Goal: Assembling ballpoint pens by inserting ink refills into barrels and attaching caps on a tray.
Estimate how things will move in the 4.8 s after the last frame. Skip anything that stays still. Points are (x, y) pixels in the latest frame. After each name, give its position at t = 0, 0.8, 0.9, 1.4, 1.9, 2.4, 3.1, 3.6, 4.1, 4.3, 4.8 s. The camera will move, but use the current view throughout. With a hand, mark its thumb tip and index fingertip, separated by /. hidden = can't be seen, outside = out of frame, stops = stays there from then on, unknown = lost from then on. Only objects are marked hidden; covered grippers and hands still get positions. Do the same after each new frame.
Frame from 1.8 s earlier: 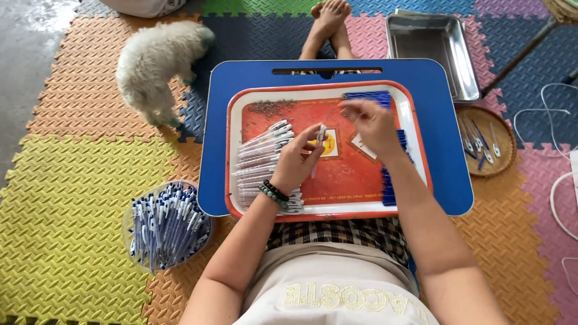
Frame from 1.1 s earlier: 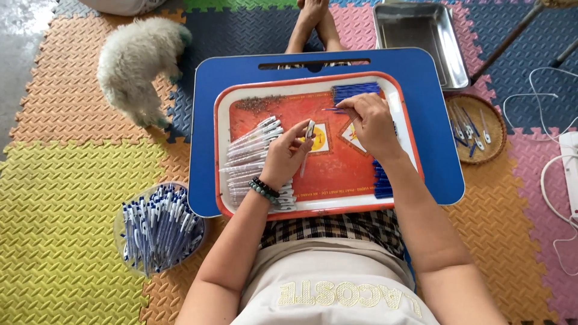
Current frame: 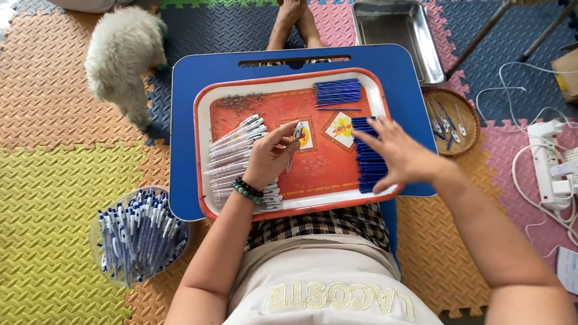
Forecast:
white and clear pen barrel: (295, 141) (294, 140) (293, 139) (285, 134) (284, 133) (287, 136) (291, 138) (289, 134) (297, 125) stops
pile of blue pen caps: (369, 154) (339, 147) (326, 147) (307, 157) stops
blue pen cap: hidden hidden hidden (350, 193) (340, 168) (327, 134) (304, 111) (296, 110) (308, 102) stops
left hand: (297, 143)/(297, 121) (296, 143)/(296, 123) (295, 143)/(294, 123) (287, 135)/(284, 116) (286, 135)/(282, 114) (293, 139)/(289, 118) (294, 143)/(294, 122) (293, 139)/(291, 120) (292, 138)/(294, 125) stops
right hand: (369, 195)/(353, 131) (318, 171)/(325, 128) (304, 168)/(312, 129) (341, 177)/(345, 165) (336, 170)/(340, 168) (329, 137)/(329, 133) (302, 105)/(303, 93) (289, 112)/(298, 105) (311, 89)/(312, 93) (309, 92)/(312, 98) (308, 98)/(312, 104)

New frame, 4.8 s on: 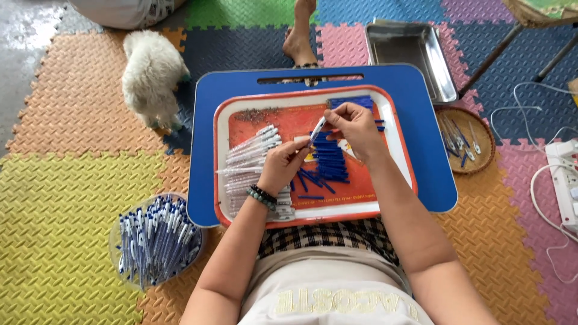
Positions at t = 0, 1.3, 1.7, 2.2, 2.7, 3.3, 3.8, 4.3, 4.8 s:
white and clear pen barrel: (314, 136) (108, 218) (133, 238) hidden hidden hidden hidden hidden hidden
white and clear pen barrel: hidden hidden hidden hidden (295, 148) (314, 154) (314, 153) (313, 153) (303, 154)
blue pen cap: (326, 115) (109, 200) hidden hidden hidden hidden hidden hidden hidden
left hand: (307, 147)/(310, 138) (109, 233)/(112, 223) (141, 245)/(135, 234) (247, 169)/(253, 166) (290, 162)/(293, 150) (307, 165)/(312, 153) (306, 165)/(312, 154) (307, 165)/(312, 153) (300, 165)/(301, 148)
right hand: (325, 110)/(328, 115) (277, 120)/(274, 121) (285, 122)/(287, 118) (317, 137)/(312, 129) (319, 130)/(322, 123) (318, 133)/(322, 127) (326, 131)/(327, 127) (323, 136)/(325, 132) (350, 123)/(352, 118)

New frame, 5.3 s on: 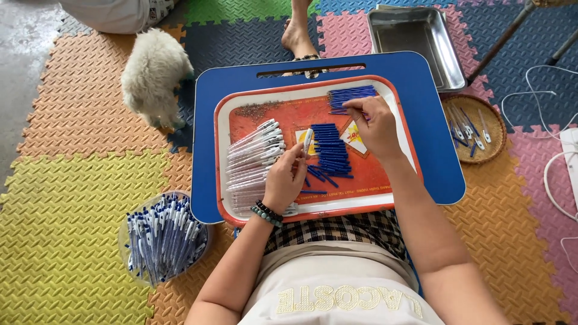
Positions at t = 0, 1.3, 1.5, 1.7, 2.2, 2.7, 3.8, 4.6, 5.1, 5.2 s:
white and clear pen barrel: (306, 146) (310, 148) (312, 149) (311, 147) (311, 145) (312, 149) (307, 161) stops
blue pen cap: hidden (372, 118) (372, 119) (373, 116) (370, 109) (352, 75) (382, 94) (339, 139) (318, 139) (320, 138)
left hand: (302, 160)/(303, 142) (304, 162)/(308, 144) (305, 163)/(309, 144) (306, 162)/(309, 143) (306, 162)/(309, 143) (307, 164)/(312, 144) (301, 175)/(306, 155) stops
right hand: (346, 109)/(344, 108) (376, 122)/(375, 113) (373, 122)/(375, 117) (372, 122)/(376, 117) (368, 114)/(373, 111) (355, 77)/(354, 73) (380, 96)/(378, 96) (337, 136)/(341, 126) (319, 137)/(316, 123) (318, 136)/(318, 120)

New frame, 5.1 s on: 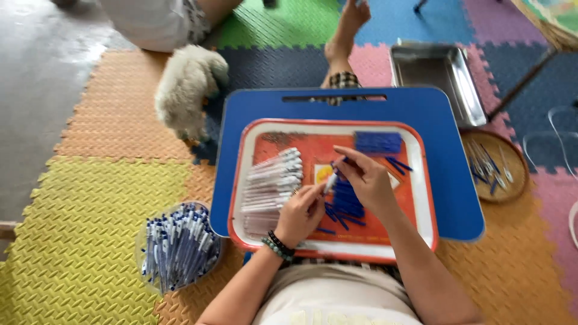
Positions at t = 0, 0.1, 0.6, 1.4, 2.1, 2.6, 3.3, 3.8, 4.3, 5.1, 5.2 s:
white and clear pen barrel: (329, 185) (330, 186) (328, 183) (329, 185) (278, 166) (130, 241) hidden hidden hidden hidden hidden
white and clear pen barrel: hidden hidden hidden hidden hidden hidden hidden hidden (279, 199) (353, 201) (353, 209)
blue pen cap: (340, 165) (342, 164) (339, 165) (337, 168) (278, 151) (133, 227) hidden hidden hidden hidden hidden
left hand: (322, 200)/(327, 184) (322, 199)/(327, 183) (319, 197)/(326, 181) (321, 196)/(325, 182) (281, 181)/(279, 167) (129, 255)/(131, 231) (152, 242)/(153, 240) (268, 205)/(271, 194) (274, 207)/(275, 200) (346, 209)/(349, 201) (346, 209)/(348, 200)
right hand: (341, 163)/(339, 150) (340, 162)/(341, 147) (337, 164)/(341, 156) (341, 161)/(337, 165) (328, 158)/(329, 156) (328, 164)/(333, 161) (341, 173)/(342, 170) (357, 180)/(354, 172) (363, 183)/(361, 177) stops

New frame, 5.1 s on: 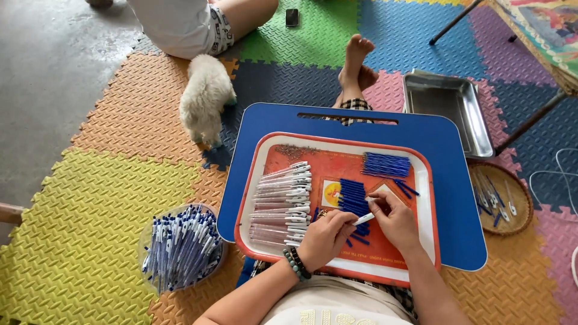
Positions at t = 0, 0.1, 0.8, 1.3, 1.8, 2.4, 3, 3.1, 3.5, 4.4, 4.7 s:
white and clear pen barrel: (359, 221) (359, 229) (355, 213) (356, 216) (355, 216) (351, 208) (351, 212) (348, 207) (350, 207) (337, 202) (343, 206)
left hand: (353, 228)/(356, 220) (352, 229)/(355, 220) (350, 220)/(352, 210) (350, 223)/(352, 213) (349, 221)/(352, 213) (346, 217)/(349, 211) (346, 217)/(349, 206) (344, 215)/(348, 203) (345, 215)/(349, 204) (338, 210)/(341, 198) (340, 214)/(343, 201)
right hand: (370, 206)/(367, 199) (370, 206)/(367, 199) (364, 203)/(367, 197) (366, 211)/(368, 203) (365, 206)/(367, 200) (364, 204)/(367, 199) (368, 187)/(372, 184) (354, 188)/(361, 183) (361, 191)/(366, 189) (393, 171)/(393, 167) (381, 181)/(383, 178)

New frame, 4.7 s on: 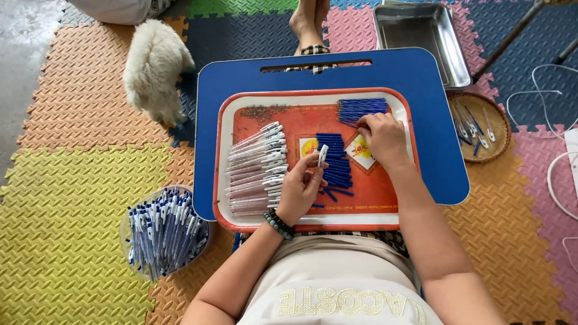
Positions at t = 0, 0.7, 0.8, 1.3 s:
blue ink refill: (357, 125) (341, 138) (343, 141) (343, 149)
right hand: (359, 127)/(360, 124) (354, 128)/(352, 125) (356, 127)/(353, 124) (351, 136)/(340, 135)

